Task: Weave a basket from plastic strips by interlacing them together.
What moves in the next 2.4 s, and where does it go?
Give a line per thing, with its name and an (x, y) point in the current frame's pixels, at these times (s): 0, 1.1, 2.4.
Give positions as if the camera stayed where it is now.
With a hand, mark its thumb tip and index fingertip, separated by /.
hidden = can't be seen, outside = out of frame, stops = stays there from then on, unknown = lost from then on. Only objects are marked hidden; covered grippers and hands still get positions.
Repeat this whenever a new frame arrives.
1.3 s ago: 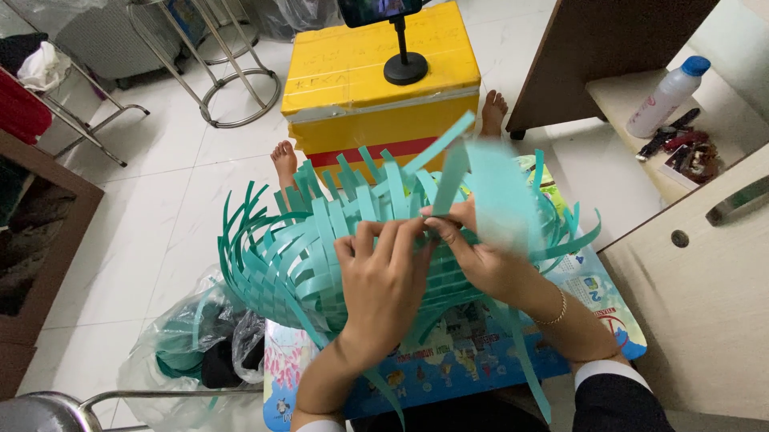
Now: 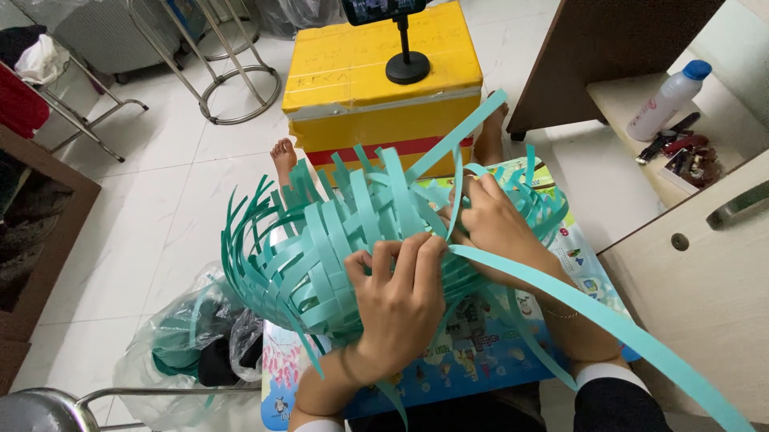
long teal plastic strip: (607, 317) (465, 56) (456, 97)
left hand: (427, 243)/(441, 247) (403, 212)/(406, 210) (421, 216)/(408, 220)
right hand: (441, 218)/(452, 224) (445, 231)/(455, 227) (444, 193)/(441, 189)

